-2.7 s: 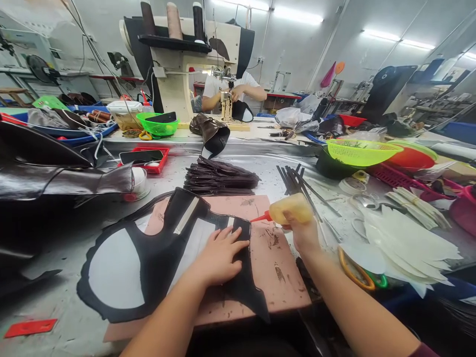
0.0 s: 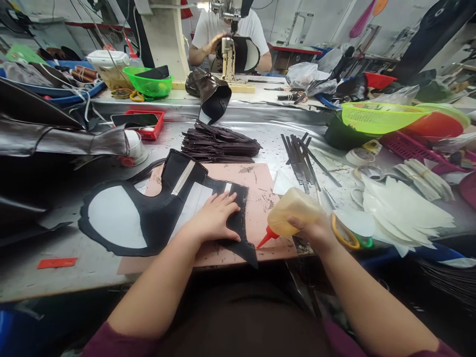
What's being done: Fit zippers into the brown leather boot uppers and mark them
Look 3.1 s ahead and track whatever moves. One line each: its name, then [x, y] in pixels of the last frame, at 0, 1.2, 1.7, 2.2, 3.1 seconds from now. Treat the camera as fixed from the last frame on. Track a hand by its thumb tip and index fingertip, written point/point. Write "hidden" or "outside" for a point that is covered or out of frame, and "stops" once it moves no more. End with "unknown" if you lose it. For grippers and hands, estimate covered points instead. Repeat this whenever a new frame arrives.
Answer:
glue squeeze bottle with red nozzle: [292, 214] [313, 203] [243, 169] [244, 170] [257, 200]
brown leather boot upper with black lining: [170, 210] [174, 221] [172, 228] [173, 228] [172, 224]
left hand: [237, 241]/[237, 212] [210, 247]/[213, 214] [206, 253]/[210, 204] [207, 254]/[212, 203] [220, 245]/[212, 207]
right hand: [286, 218]/[289, 203] [311, 205]/[303, 192] [239, 171]/[246, 164] [240, 175]/[246, 168] [254, 202]/[256, 195]

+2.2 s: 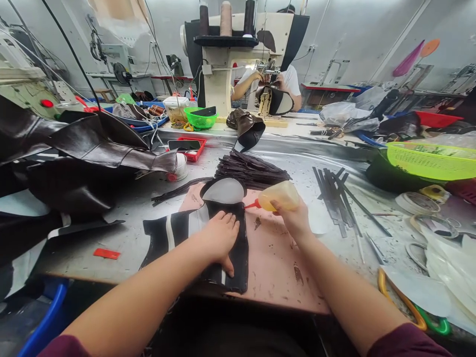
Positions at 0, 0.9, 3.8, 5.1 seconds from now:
glue squeeze bottle with red nozzle: [277, 197] [288, 230] outside [369, 239]
brown leather boot upper with black lining: [202, 240] [419, 200] stops
left hand: [230, 276]/[240, 224] [244, 269]/[239, 228] [329, 180]/[319, 178] [306, 289]/[350, 266]
right hand: [272, 201]/[278, 195] [286, 232]/[287, 225] outside/[469, 246] unknown

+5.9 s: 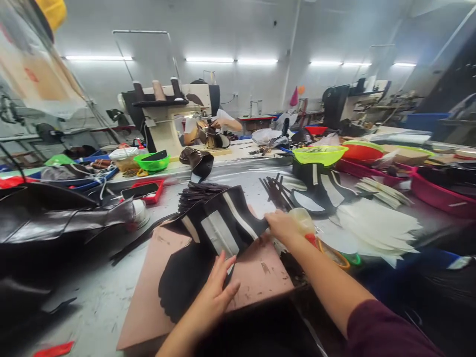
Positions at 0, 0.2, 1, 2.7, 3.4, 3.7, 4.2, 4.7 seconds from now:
glue squeeze bottle with red nozzle: [303, 222] [303, 222] [303, 222] hidden [265, 209] [266, 209] [267, 211] [267, 216]
brown leather boot upper with black lining: [208, 238] [219, 240] [207, 247] [185, 258] [183, 265] stops
white half-round toe stiffener: hidden hidden [218, 293] [141, 301] [129, 291] stops
left hand: [233, 281]/[233, 259] [188, 295]/[198, 285] [203, 292]/[207, 296] [245, 258]/[236, 248] [244, 285]/[243, 250] [244, 284]/[243, 250] unknown
right hand: [274, 220]/[267, 222] [304, 211]/[301, 204] [232, 272]/[237, 277] unknown

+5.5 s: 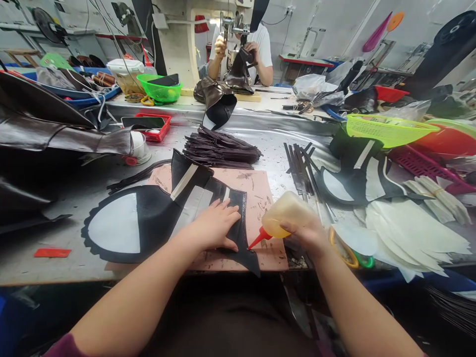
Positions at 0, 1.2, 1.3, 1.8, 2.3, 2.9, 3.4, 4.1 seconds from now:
glue squeeze bottle with red nozzle: [285, 216] [365, 230] [348, 224] [264, 183] [298, 179] [239, 176] [231, 175] [232, 184]
brown leather boot upper with black lining: [173, 213] [168, 243] [160, 234] [163, 234] [162, 234] [161, 234] [163, 243] [163, 243]
white half-round toe stiffener: [116, 224] hidden hidden hidden hidden [161, 191] stops
left hand: [233, 251]/[237, 218] [161, 229]/[163, 241] [195, 228]/[201, 223] [215, 245]/[204, 213] unknown
right hand: [280, 222]/[284, 208] [376, 234]/[352, 215] [356, 229]/[338, 211] [264, 185]/[264, 177] [303, 178]/[294, 172] [232, 180]/[239, 173] [223, 179]/[231, 171] [226, 186]/[230, 179]

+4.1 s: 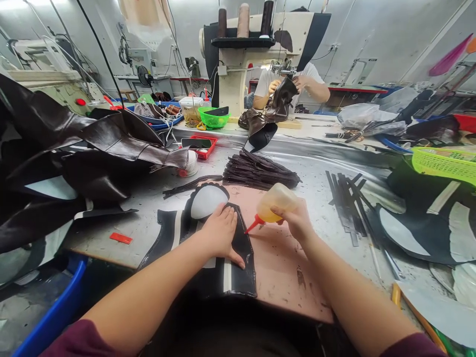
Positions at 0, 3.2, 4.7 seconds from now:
glue squeeze bottle with red nozzle: [274, 204] [305, 202] [305, 202]
brown leather boot upper with black lining: [202, 248] outside outside

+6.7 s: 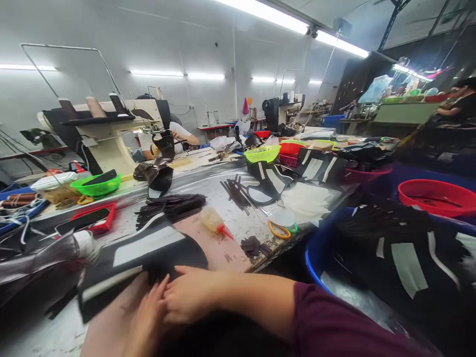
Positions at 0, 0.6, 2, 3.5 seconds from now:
glue squeeze bottle with red nozzle: [213, 221] [213, 221] [213, 221] [244, 216]
brown leather boot upper with black lining: [145, 260] [155, 256] [150, 285] [111, 337]
white half-round toe stiffener: [282, 216] [279, 219] [180, 316] outside
right hand: [170, 312]/[176, 308] [283, 214]/[287, 209] [184, 295]/[190, 298] [246, 207]/[240, 210]

